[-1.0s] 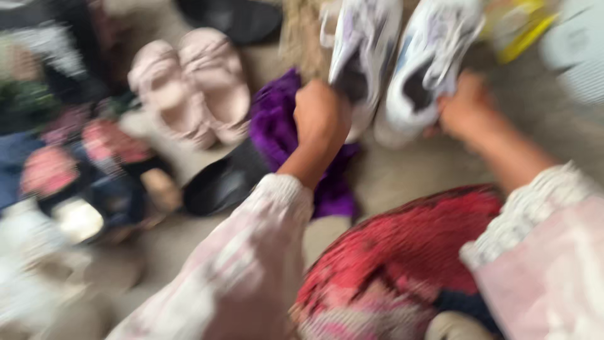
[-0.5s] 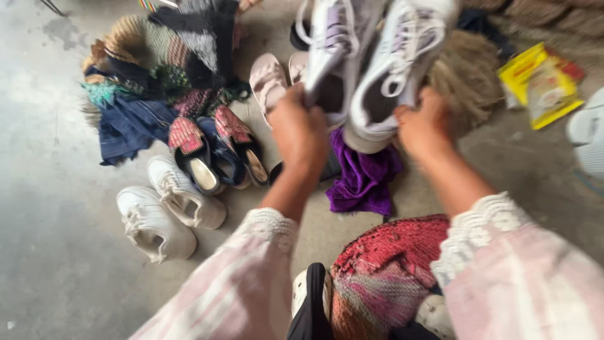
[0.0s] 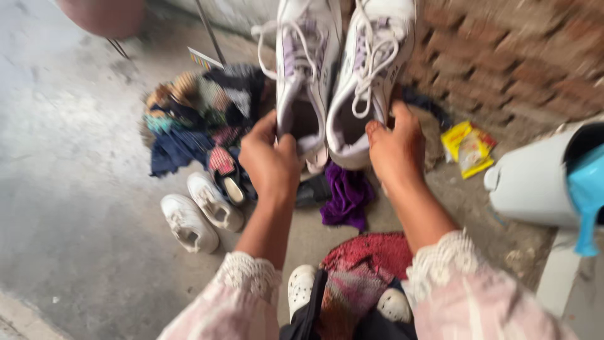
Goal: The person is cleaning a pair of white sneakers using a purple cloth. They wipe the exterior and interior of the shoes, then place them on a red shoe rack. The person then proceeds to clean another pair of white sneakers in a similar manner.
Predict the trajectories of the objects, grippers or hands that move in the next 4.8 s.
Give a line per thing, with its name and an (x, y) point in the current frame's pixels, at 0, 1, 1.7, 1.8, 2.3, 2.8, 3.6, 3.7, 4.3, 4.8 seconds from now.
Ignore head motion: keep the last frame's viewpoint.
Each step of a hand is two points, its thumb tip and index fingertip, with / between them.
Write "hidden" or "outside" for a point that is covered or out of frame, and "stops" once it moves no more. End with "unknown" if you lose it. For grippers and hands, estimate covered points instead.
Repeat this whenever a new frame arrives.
white sneaker with lilac trim: (305, 76) outside hidden hidden hidden hidden outside outside outside outside
white sneaker with lilac trim: (368, 80) outside hidden hidden hidden hidden hidden hidden outside hidden
right hand: (370, 128)/(379, 118) (585, 68)/(581, 35) unknown

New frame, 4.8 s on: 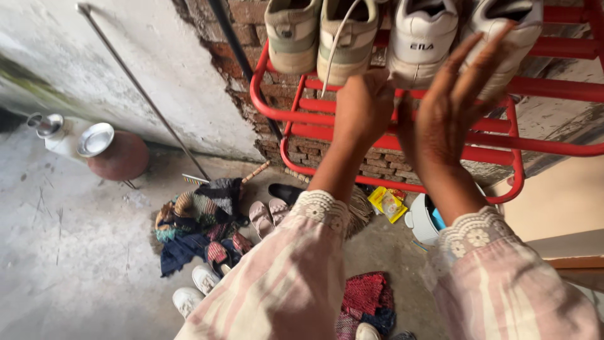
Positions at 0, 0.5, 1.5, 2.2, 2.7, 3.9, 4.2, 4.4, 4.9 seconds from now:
black slip-on shoe: (216, 305) (216, 305) (216, 305) (216, 305) (216, 305) (273, 224) (266, 213) (291, 197) (337, 209)
left hand: (390, 82)/(391, 77) (254, 80)/(259, 70) (235, 188)/(228, 184) (248, 197)/(245, 195) (265, 212)/(263, 208) (260, 220)/(262, 218) (254, 199)/(250, 198) (277, 197)/(279, 193) (302, 225)/(302, 214)
right hand: (418, 94)/(484, 45) (277, 117)/(266, 69) (264, 189)/(252, 175) (278, 195)/(280, 187) (278, 218)/(272, 205) (288, 224)/(288, 217) (279, 213)/(287, 220) (289, 205)/(290, 205) (334, 222)/(339, 223)

